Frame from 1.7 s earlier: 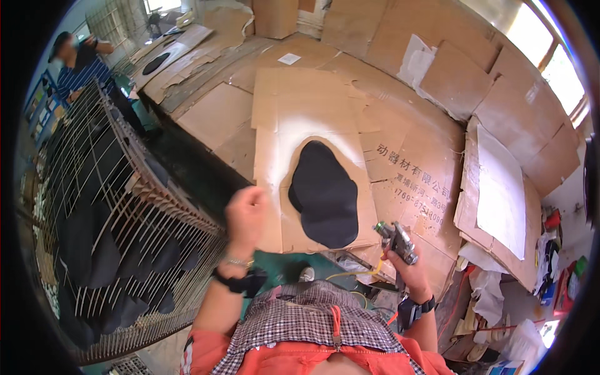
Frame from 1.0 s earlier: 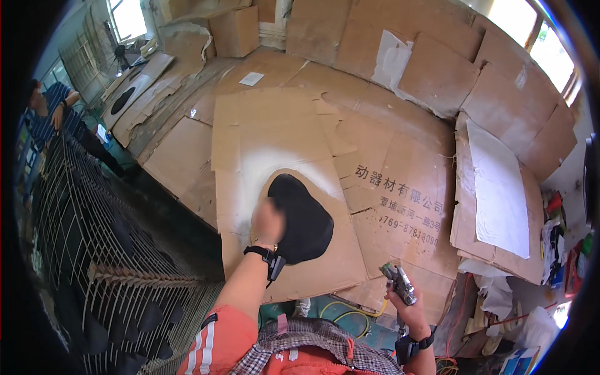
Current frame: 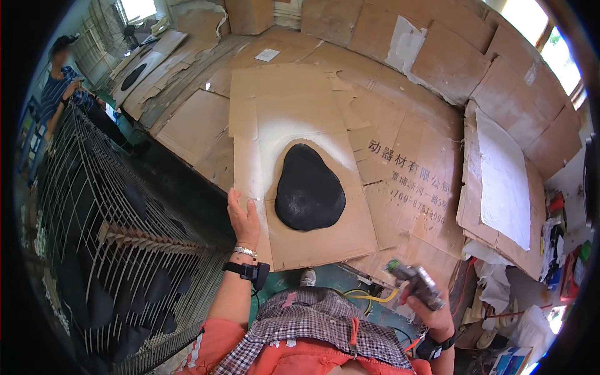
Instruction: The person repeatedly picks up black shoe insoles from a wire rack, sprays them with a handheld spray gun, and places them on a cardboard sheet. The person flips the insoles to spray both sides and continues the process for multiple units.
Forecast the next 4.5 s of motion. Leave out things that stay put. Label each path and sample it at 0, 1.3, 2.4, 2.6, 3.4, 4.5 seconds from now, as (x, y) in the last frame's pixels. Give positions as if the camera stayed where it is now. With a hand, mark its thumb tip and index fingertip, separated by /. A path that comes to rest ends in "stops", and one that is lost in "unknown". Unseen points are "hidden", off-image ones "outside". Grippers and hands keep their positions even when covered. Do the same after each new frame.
metal spray gun: (419, 284) (442, 296) (440, 274) (416, 261) (324, 232) (433, 284)
black pear-shaped insole: (308, 190) (308, 190) (311, 187) (304, 184) (41, 172) hidden
left hand: (251, 203)/(233, 190) (279, 215)/(274, 212) (301, 200)/(297, 194) (298, 181)/(297, 170) (32, 170)/(33, 168) (211, 201)/(224, 200)
right hand: (407, 301)/(412, 271) (428, 310)/(431, 289) (429, 288)/(429, 274) (410, 278)/(407, 266) (327, 250)/(317, 225) (420, 299)/(424, 278)

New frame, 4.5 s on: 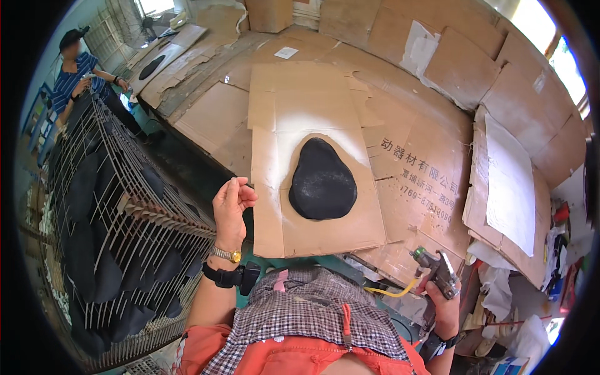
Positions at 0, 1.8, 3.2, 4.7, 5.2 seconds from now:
metal spray gun: (439, 272) (449, 282) (256, 255) (418, 308) (429, 300)
left hand: (234, 180)/(245, 180) (301, 200)/(297, 197) unknown
right hand: (426, 285)/(430, 266) (437, 295)/(439, 275) (261, 276)/(248, 249) (405, 321)/(412, 299) (418, 313)/(425, 289)

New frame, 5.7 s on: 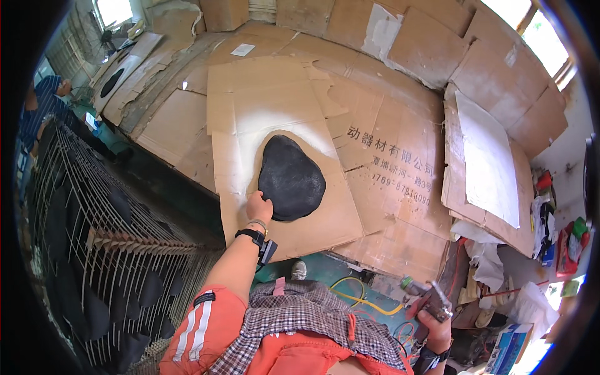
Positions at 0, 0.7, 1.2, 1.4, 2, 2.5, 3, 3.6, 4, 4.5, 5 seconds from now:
metal spray gun: (431, 299) (401, 249) (322, 212) (288, 211) (263, 213) (372, 229) (415, 269) (418, 281) (417, 275) (415, 268) (418, 254)
black pear-shaped insole: (291, 179) (282, 154) (61, 182) (28, 174) hidden hidden hidden hidden hidden hidden hidden
left hand: (265, 199)/(261, 193) (264, 143)/(271, 138) unknown
right hand: (420, 315)/(424, 287) (398, 266)/(393, 254) (325, 226)/(315, 214) (292, 222)/(286, 218) (261, 226)/(254, 203) (367, 248)/(363, 228) (403, 284)/(402, 267) (406, 295)/(406, 275) (407, 288)/(406, 271) (407, 284)/(404, 271) (412, 268)/(409, 258)

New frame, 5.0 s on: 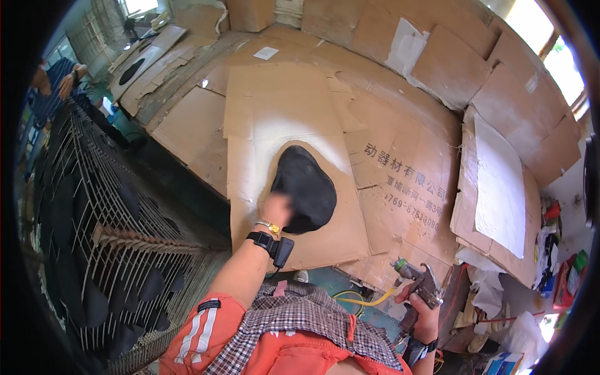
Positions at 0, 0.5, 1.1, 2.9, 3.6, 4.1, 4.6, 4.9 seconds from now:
metal spray gun: (421, 283) (382, 247) (316, 223) (350, 244) (398, 324) (402, 332) (414, 317) (418, 313)
black pear-shaped insole: (304, 189) (248, 128) (63, 99) hidden hidden hidden hidden hidden
left hand: (290, 197)/(287, 188) (230, 127)/(232, 104) (39, 104)/(37, 103) (256, 230)/(260, 200) (251, 276)/(249, 263) (256, 260)/(254, 255) (266, 233)/(266, 231) (274, 214)/(271, 208)
right hand: (413, 295)/(411, 285) (380, 262)/(375, 250) (317, 235)/(312, 223) (346, 254)/(340, 240) (384, 337)/(390, 316) (391, 349)/(396, 327) (400, 333)/(401, 319) (404, 327)/(407, 308)

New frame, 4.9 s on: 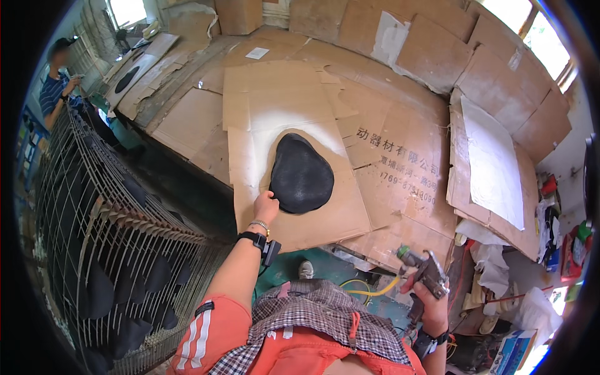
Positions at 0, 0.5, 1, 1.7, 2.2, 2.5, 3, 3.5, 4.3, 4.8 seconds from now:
metal spray gun: (426, 271) (430, 276) (409, 248) (324, 238) (258, 259) (319, 254) (421, 262) (422, 256) (332, 197) (330, 197)
black pear-shaped insole: (301, 175) (302, 175) (306, 163) (36, 195) (70, 334) (70, 334) hidden hidden hidden hidden
black pear-shaped insole: hidden hidden hidden (299, 174) (299, 174) (299, 174) (299, 174) (301, 172) (301, 165) (305, 163)
left hand: (274, 200)/(271, 194) (277, 198)/(273, 196) (286, 143)/(291, 141) unknown
right hand: (414, 286)/(414, 268) (422, 289)/(420, 263) (401, 265)/(400, 250) (327, 258)/(316, 234) (263, 279)/(245, 250) (319, 278)/(308, 245) (409, 278)/(414, 254) (413, 273)/(416, 246) (326, 206)/(329, 194) (328, 206)/(328, 194)

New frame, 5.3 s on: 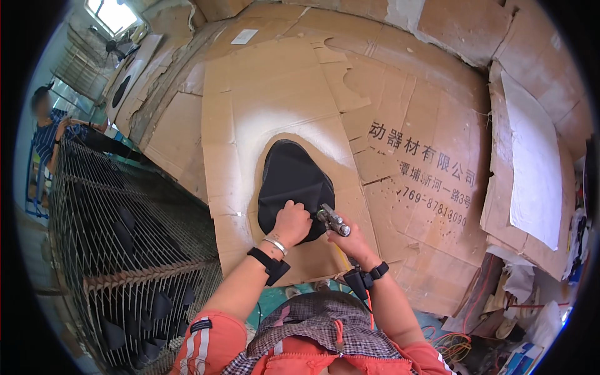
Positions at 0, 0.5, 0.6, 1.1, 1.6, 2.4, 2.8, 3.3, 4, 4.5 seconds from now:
metal spray gun: (333, 220) (333, 223) (332, 224) (347, 234) (403, 342) (413, 373) outside (410, 358) (409, 341) (370, 312)
black pear-shaped insole: (295, 185) (296, 187) (296, 191) (294, 193) (290, 198) (290, 198) (290, 198) (292, 197) (283, 205) (137, 244)
left hand: (311, 222)/(305, 221) (281, 157)/(276, 157) (277, 141)/(275, 142) (293, 224)/(290, 213) (224, 226)/(226, 224) (231, 233)/(232, 231) (245, 230)/(245, 226) (276, 217)/(273, 213) (273, 197)/(272, 190) (135, 218)/(131, 200)
right hand: (329, 234)/(331, 215) (331, 234)/(332, 216) (330, 235)/(331, 216) (338, 249)/(338, 229) (385, 358)/(398, 325) outside/(407, 355) outside/(411, 359) (392, 372)/(406, 339) (391, 358)/(402, 330) (361, 328)/(361, 314)

